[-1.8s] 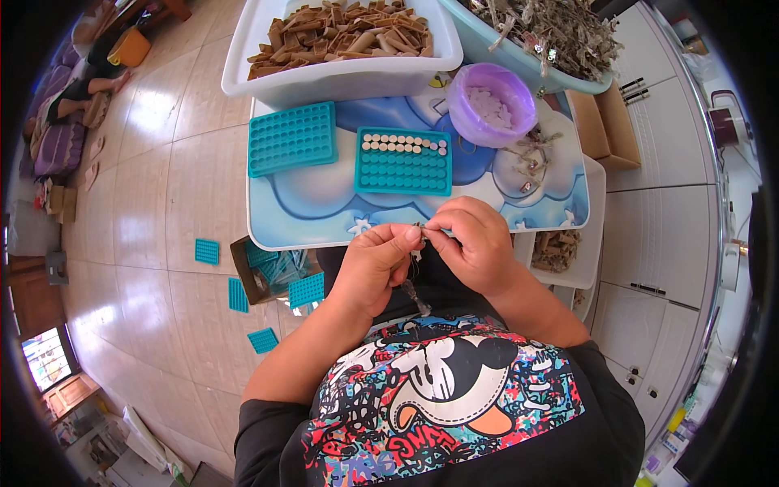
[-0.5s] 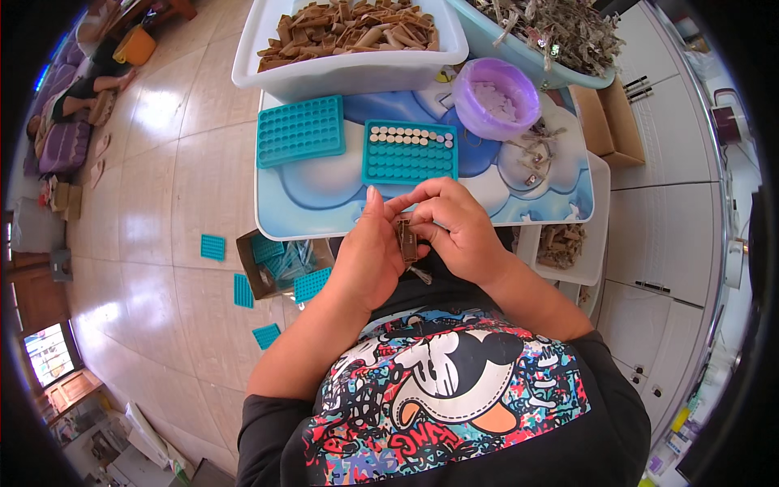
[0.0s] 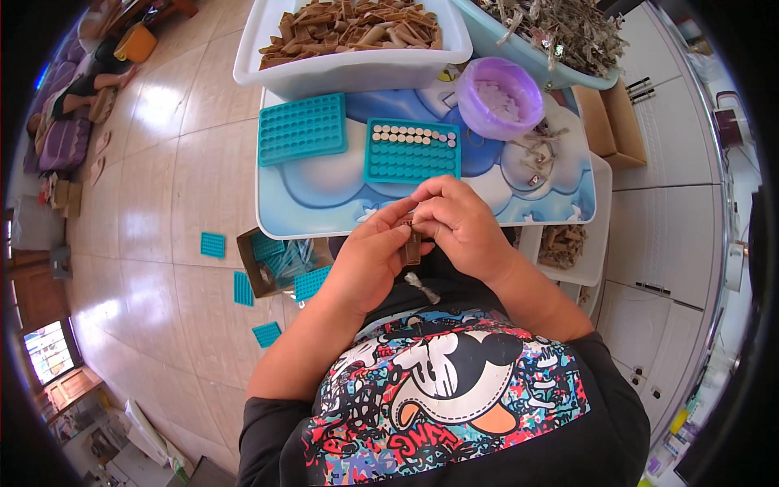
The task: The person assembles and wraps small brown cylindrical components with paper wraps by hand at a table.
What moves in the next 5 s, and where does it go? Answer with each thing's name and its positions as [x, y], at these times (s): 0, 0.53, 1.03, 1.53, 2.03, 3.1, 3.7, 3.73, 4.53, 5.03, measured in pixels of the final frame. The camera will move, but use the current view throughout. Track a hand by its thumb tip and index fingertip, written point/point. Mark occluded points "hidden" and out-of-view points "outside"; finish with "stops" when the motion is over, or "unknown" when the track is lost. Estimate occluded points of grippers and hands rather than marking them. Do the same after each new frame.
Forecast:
brown plastic battery casing: [410, 245] [398, 221] [400, 218] [399, 215] [396, 214] [400, 217] [399, 216] [398, 216] [413, 217] [412, 214]
grey ribbon-wrapped wire: [421, 286] [403, 253] [419, 255] [414, 256] [409, 256] hidden hidden hidden [422, 251] [422, 248]
silver button battery: [452, 144] [452, 144] [452, 144] [452, 144] [452, 144] [452, 144] [452, 144] [452, 144] [450, 153] [413, 197]
left hand: [402, 215]/[422, 201] [391, 206]/[387, 179] [392, 205]/[388, 176] [394, 203]/[397, 190] [379, 198]/[390, 188] [386, 201]/[397, 193] [386, 200]/[396, 194] [387, 200]/[397, 195] [402, 198]/[414, 194] [402, 198]/[412, 195]
right hand: [422, 225]/[426, 220] [415, 248]/[428, 238] [420, 242]/[428, 233] [412, 248]/[412, 234] [419, 240]/[419, 224] [409, 250]/[408, 232] [409, 245]/[413, 235] [413, 240]/[417, 230] [459, 164]/[461, 154] [424, 209]/[427, 201]

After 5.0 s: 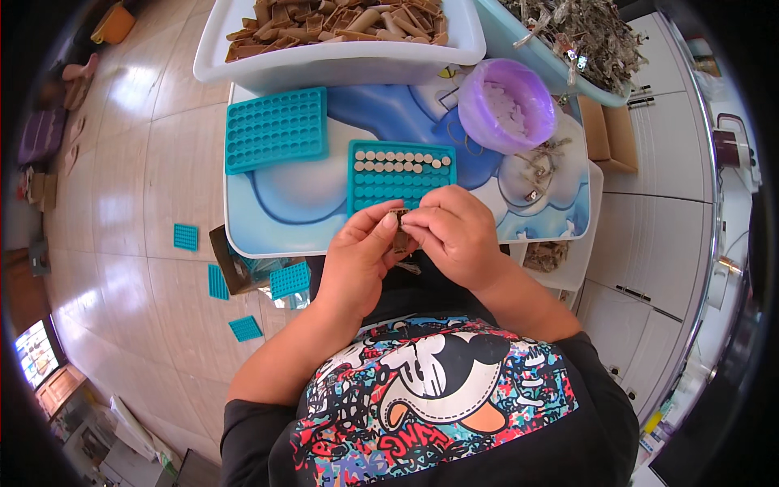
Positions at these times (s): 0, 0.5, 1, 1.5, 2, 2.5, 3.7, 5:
brown plastic battery casing: [400, 231] [400, 230] [399, 231] [400, 230] [398, 232] [385, 237] [371, 235] [409, 255]
grey ribbon-wrapped wire: [409, 268] [408, 266] [409, 266] [409, 266] [409, 268] [406, 268] [390, 275] [423, 296]
silver button battery: [446, 161] [447, 160] [402, 217] hidden hidden hidden hidden hidden
silver button battery: [436, 163] [436, 163] [436, 163] [434, 176] [400, 219] hidden hidden hidden
left hand: [389, 213]/[400, 207] [389, 211]/[400, 204] [389, 212]/[401, 204] [390, 212]/[402, 204] [386, 214]/[404, 207] [375, 216]/[388, 206] [362, 215]/[376, 207] [412, 235]/[426, 230]
right hand: [413, 227]/[418, 220] [453, 168]/[457, 161] [414, 224]/[416, 217] [439, 179]/[445, 172] [408, 220]/[416, 213] [411, 230]/[401, 215] [318, 36]/[323, 24] [453, 259]/[458, 200]

